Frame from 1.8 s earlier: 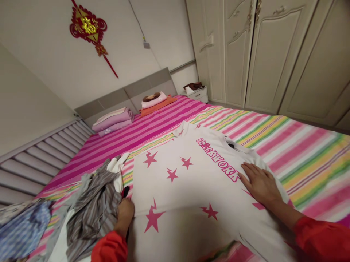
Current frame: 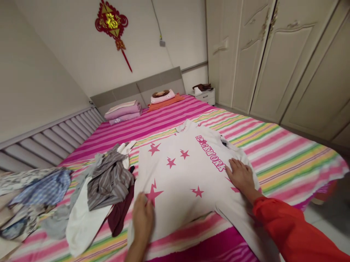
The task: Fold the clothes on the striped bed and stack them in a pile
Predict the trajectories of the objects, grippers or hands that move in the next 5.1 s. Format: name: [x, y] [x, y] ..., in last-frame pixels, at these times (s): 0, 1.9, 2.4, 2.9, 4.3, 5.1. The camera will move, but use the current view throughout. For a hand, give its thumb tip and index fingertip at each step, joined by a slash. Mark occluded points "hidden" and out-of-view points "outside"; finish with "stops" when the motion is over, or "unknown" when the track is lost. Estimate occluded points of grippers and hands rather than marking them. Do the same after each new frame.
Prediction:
white T-shirt with pink stars: [185, 173] hidden [186, 173] [186, 173] [185, 174] [174, 160]
right hand: [227, 165]/[229, 160] [227, 167]/[229, 161] [228, 167]/[229, 161] [227, 165]/[228, 159] [260, 247]/[257, 245] [212, 128]/[215, 128]

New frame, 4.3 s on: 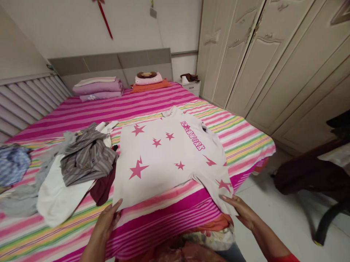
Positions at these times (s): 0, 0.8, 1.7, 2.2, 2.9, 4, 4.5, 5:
white T-shirt with pink stars: [170, 153] [160, 141] [159, 140] [159, 139] [160, 142] [163, 141] [167, 153] [169, 167]
left hand: [123, 199]/[118, 202] [111, 163]/[108, 162] [149, 168]/[150, 158] [150, 168]/[151, 158] [152, 164]/[154, 158] [126, 172]/[133, 161] [118, 197]/[131, 180] [135, 204]/[141, 191]
right hand: [220, 195]/[218, 196] [197, 113]/[200, 114] [205, 135]/[209, 139] [196, 134]/[198, 131] [198, 141]/[197, 136] [208, 145]/[199, 140] [222, 157]/[208, 152] [216, 176]/[208, 166]

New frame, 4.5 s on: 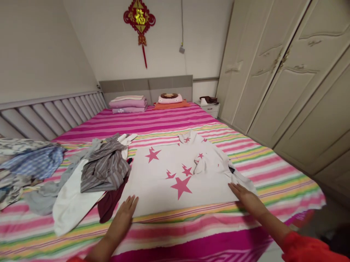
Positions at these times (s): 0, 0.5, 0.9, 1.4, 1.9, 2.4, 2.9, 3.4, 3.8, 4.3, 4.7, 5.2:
white T-shirt with pink stars: [179, 176] [179, 193] [182, 188] [182, 188] [182, 188] [179, 187] [178, 186] [174, 186] [176, 187] [183, 200] stops
left hand: [122, 216]/[138, 198] [137, 230]/[146, 215] [164, 193]/[167, 183] [159, 183]/[159, 176] [158, 183]/[159, 176] [158, 185]/[159, 177] [158, 187]/[160, 178] [158, 186]/[160, 177] [158, 183]/[160, 177] [152, 184]/[153, 179] [154, 173]/[149, 166] [128, 191]/[129, 191]
right hand: [244, 195]/[226, 185] [237, 221]/[226, 204] [201, 192]/[200, 183] [194, 177]/[196, 169] [209, 166]/[210, 166] [192, 159]/[193, 154] [191, 148]/[196, 138] [190, 141]/[193, 141] [201, 152]/[202, 148] [232, 195]/[232, 193] [220, 192]/[226, 191] [228, 197]/[231, 195]

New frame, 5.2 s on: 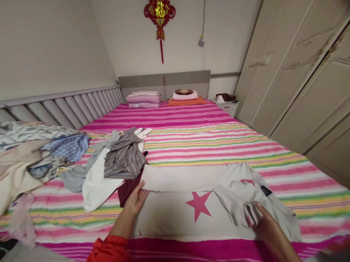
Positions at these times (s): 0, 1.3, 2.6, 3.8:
white T-shirt with pink stars: [200, 200] [194, 194] [199, 201] [197, 201]
right hand: [250, 202]/[252, 201] [251, 165]/[249, 167] [231, 186]/[233, 179] [230, 186]/[233, 179]

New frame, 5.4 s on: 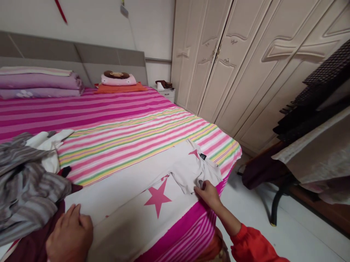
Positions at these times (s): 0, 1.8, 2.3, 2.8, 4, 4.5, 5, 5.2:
white T-shirt with pink stars: [153, 193] [152, 193] [152, 195] [154, 194] [132, 216] [130, 210] stops
right hand: [196, 185]/[200, 187] [164, 167]/[165, 157] [200, 159]/[204, 160] [198, 161]/[198, 161] [180, 199]/[175, 193] [171, 191]/[169, 174] [168, 190]/[166, 174] [167, 193]/[166, 174]

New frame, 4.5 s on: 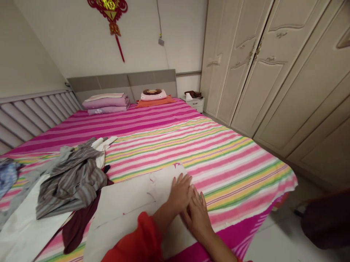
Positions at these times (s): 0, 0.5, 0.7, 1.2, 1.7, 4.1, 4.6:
white T-shirt with pink stars: [142, 211] [142, 211] [142, 211] [142, 211] [142, 211] [172, 203] [173, 204]
left hand: [190, 184]/[192, 177] [182, 169]/[180, 162] [167, 170]/[166, 163] [166, 183]/[166, 173] [168, 209]/[169, 195] [167, 197]/[169, 188] [168, 230]/[170, 209]
right hand: [182, 207]/[182, 189] [180, 206]/[180, 187] [179, 208]/[180, 187] [178, 216]/[181, 187] unknown

